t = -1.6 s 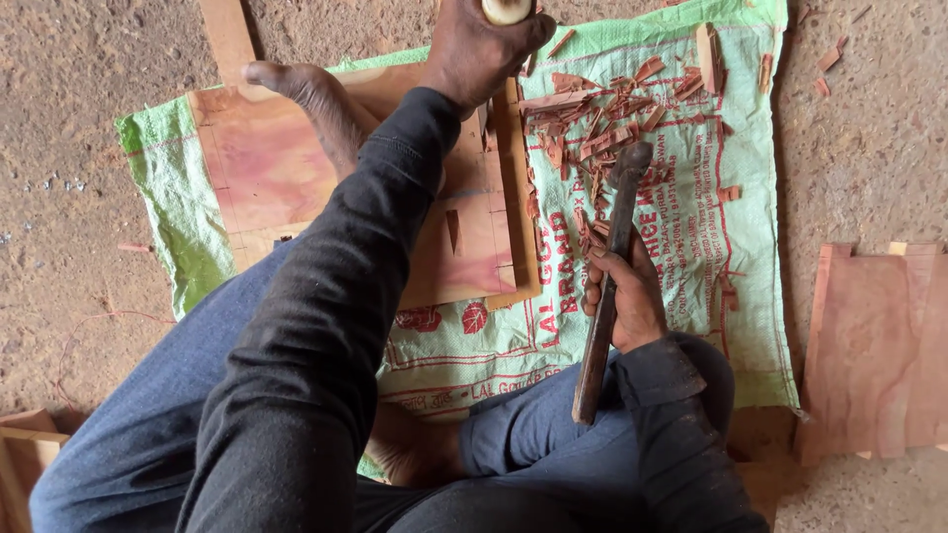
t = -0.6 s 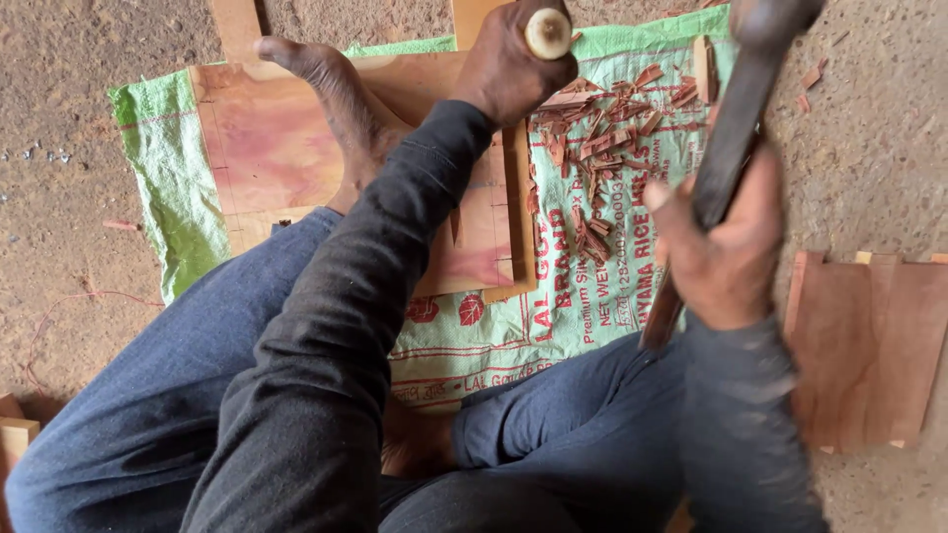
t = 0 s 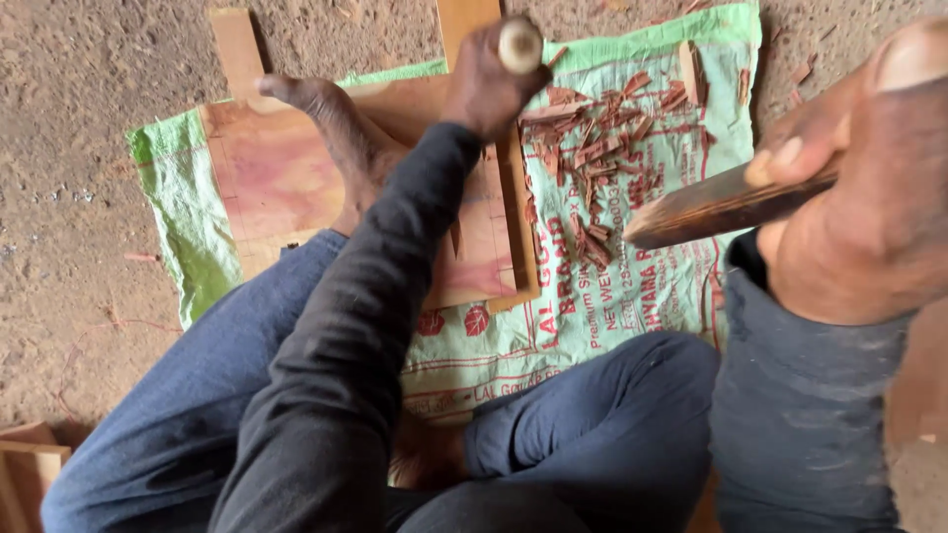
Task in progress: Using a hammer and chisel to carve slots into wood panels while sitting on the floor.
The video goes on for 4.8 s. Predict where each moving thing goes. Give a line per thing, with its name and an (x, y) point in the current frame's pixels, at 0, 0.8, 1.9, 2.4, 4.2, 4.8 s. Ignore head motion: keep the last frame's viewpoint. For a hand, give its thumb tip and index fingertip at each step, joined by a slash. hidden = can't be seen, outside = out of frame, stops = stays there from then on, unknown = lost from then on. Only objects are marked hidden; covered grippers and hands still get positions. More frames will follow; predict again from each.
ball-peen hammer with dark handle: (785, 190) (590, 125) (605, 253) (600, 258) (562, 160) (617, 262)
chisel with pale wooden handle: (515, 53) (505, 58) (510, 76) (513, 79) (496, 88) (553, 62)
left hand: (545, 55)/(533, 42) (545, 84)/(535, 50) (556, 85)/(530, 80) (556, 87)/(536, 76) (529, 83)/(528, 77) (592, 80)/(570, 61)
right hand: (760, 111)/(809, 68) (605, 166)/(624, 139) (567, 264)/(583, 253) (564, 268)/(581, 254) (580, 199)/(598, 173) (576, 271)/(597, 259)

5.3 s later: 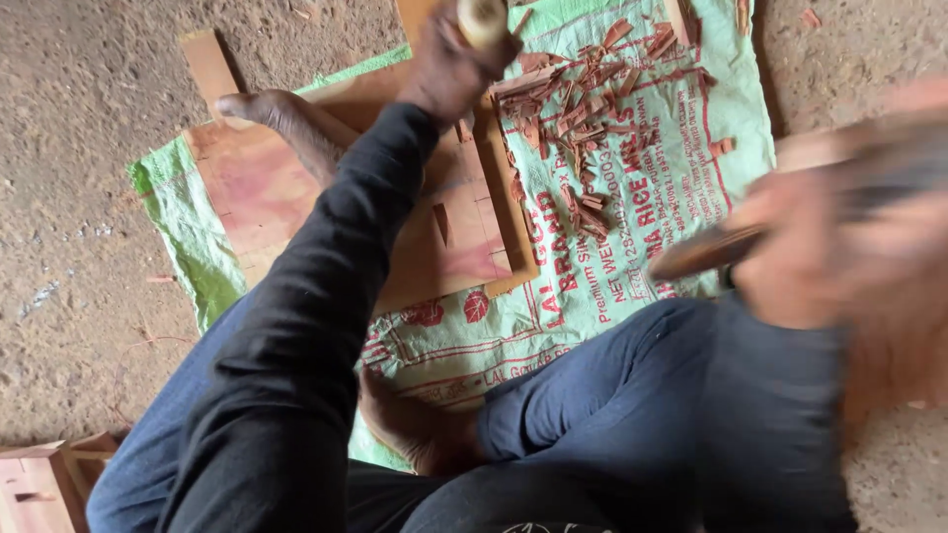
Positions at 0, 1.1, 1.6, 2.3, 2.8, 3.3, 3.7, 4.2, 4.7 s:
ball-peen hammer with dark handle: (844, 200) (605, 221) (875, 186) (614, 232) (612, 228) (581, 101) (614, 202) (616, 204) (606, 156)
chisel with pale wooden handle: (480, 30) (456, 61) (469, 89) (468, 27) (495, 42) (513, 27) outside (396, 181) (261, 395)
left hand: (526, 58)/(513, 35) (510, 67)/(477, 72) (509, 108)/(490, 96) (522, 26)/(500, 32) (536, 49)/(513, 25) (540, 68)/(526, 6) outside (454, 171)/(425, 151) (180, 356)/(240, 345)
right hand: (719, 167)/(791, 121) (564, 242)/(583, 222) (663, 164)/(674, 142) (579, 242)/(589, 222) (577, 238)/(595, 221) (575, 156)/(593, 132) (581, 226)/(596, 208) (601, 219)/(624, 180) (580, 234)/(619, 179)

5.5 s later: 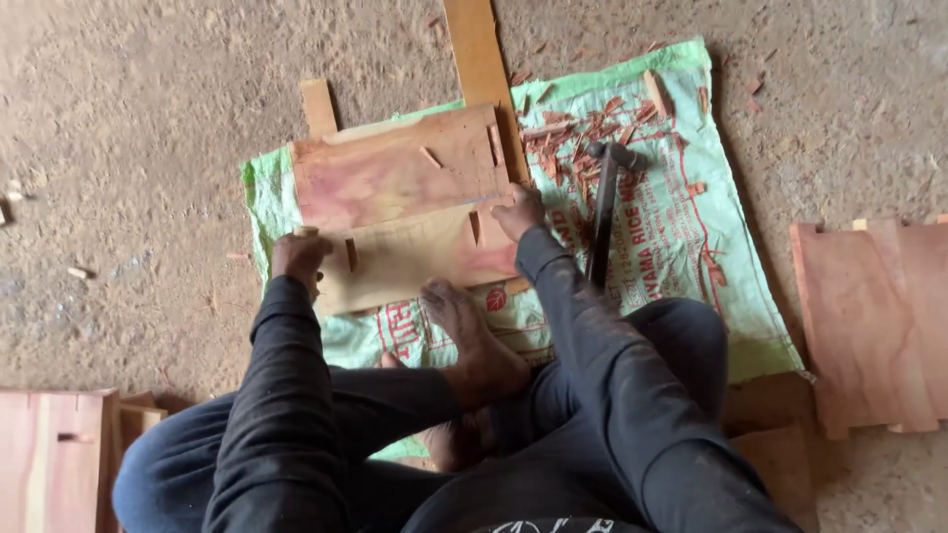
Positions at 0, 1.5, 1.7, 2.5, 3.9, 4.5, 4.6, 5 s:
chisel with pale wooden handle: (307, 240) (69, 226) (66, 226) (122, 233) (218, 241) (264, 183) (288, 221) (294, 233)
reddish wood panel with pale streak: (406, 207) (200, 198) (182, 208) (239, 244) (369, 225) (381, 180) (393, 185) (402, 168)
left hand: (322, 241)/(318, 247) (124, 219)/(114, 195) (109, 220)/(92, 188) (154, 221)/(159, 177) (253, 246)/(251, 216) (287, 196)/(280, 193) (298, 210)/(287, 226) (299, 230)/(286, 246)
right hand: (492, 211)/(513, 184) (532, 228)/(549, 130) (503, 285)/(531, 137) (483, 296)/(509, 177) (508, 214)/(508, 185) (511, 250)/(521, 237) (515, 249)/(525, 241) (520, 240)/(521, 239)

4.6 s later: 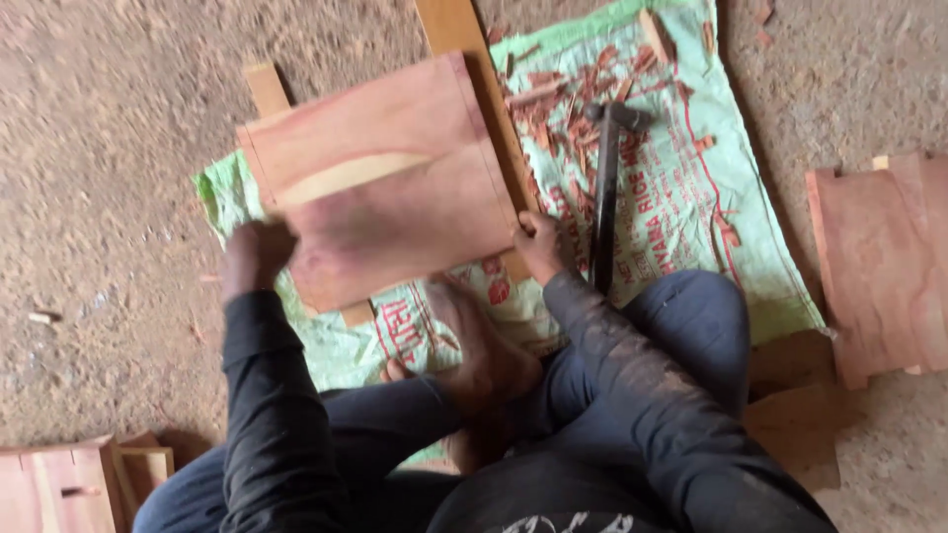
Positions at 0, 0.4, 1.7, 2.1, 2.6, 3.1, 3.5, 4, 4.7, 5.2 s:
ball-peen hammer with dark handle: (606, 195) (606, 195) (606, 195) (606, 195) (606, 195) (568, 161) (648, 185) (615, 201) (625, 189) (620, 182)
chisel with pale wooden handle: (270, 228) (277, 239) (660, 408) (657, 412) (666, 415) (671, 474) (695, 447) (681, 399) (451, 203) (433, 120)
reddish wood panel with pale streak: (379, 181) (384, 160) (379, 150) stops
left hand: (278, 215)/(269, 234) (282, 235)/(271, 253) (727, 453)/(800, 428) (697, 475)/(784, 441) (718, 475)/(764, 434) (673, 492)/(753, 453) (737, 523)/(827, 505) (707, 433)/(720, 393) (510, 208)/(492, 190) (472, 98)/(438, 93)
right hand: (512, 225)/(520, 216) (516, 216)/(516, 215) (596, 192)/(593, 192) (596, 194)/(594, 192) (631, 211)/(634, 210) (699, 269)/(700, 267) (601, 212)/(600, 212) (601, 202)/(608, 195) (582, 204)/(609, 178) (587, 199)/(604, 179)

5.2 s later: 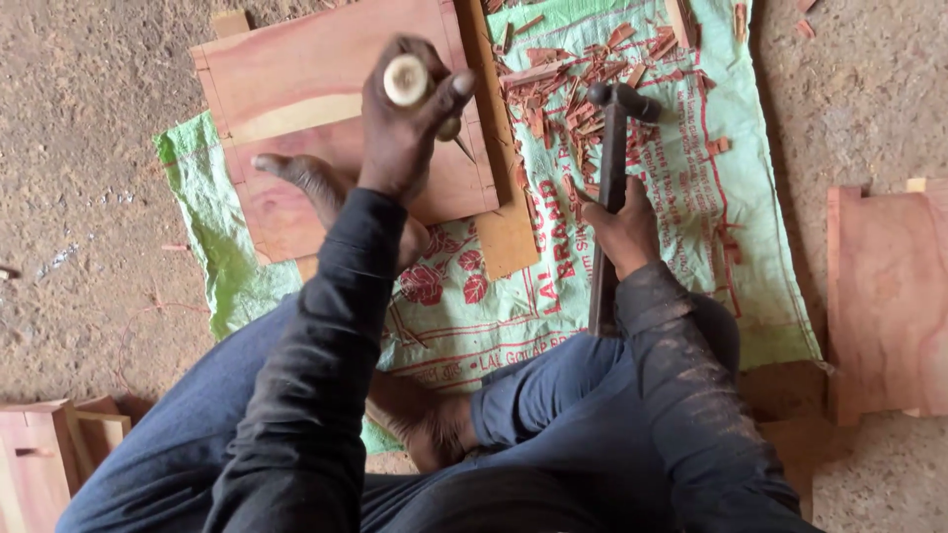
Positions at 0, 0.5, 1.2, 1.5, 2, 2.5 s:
left hand: (466, 83)/(433, 72) (464, 100)/(443, 104) (468, 105)/(450, 107) (455, 109)/(445, 105) stops

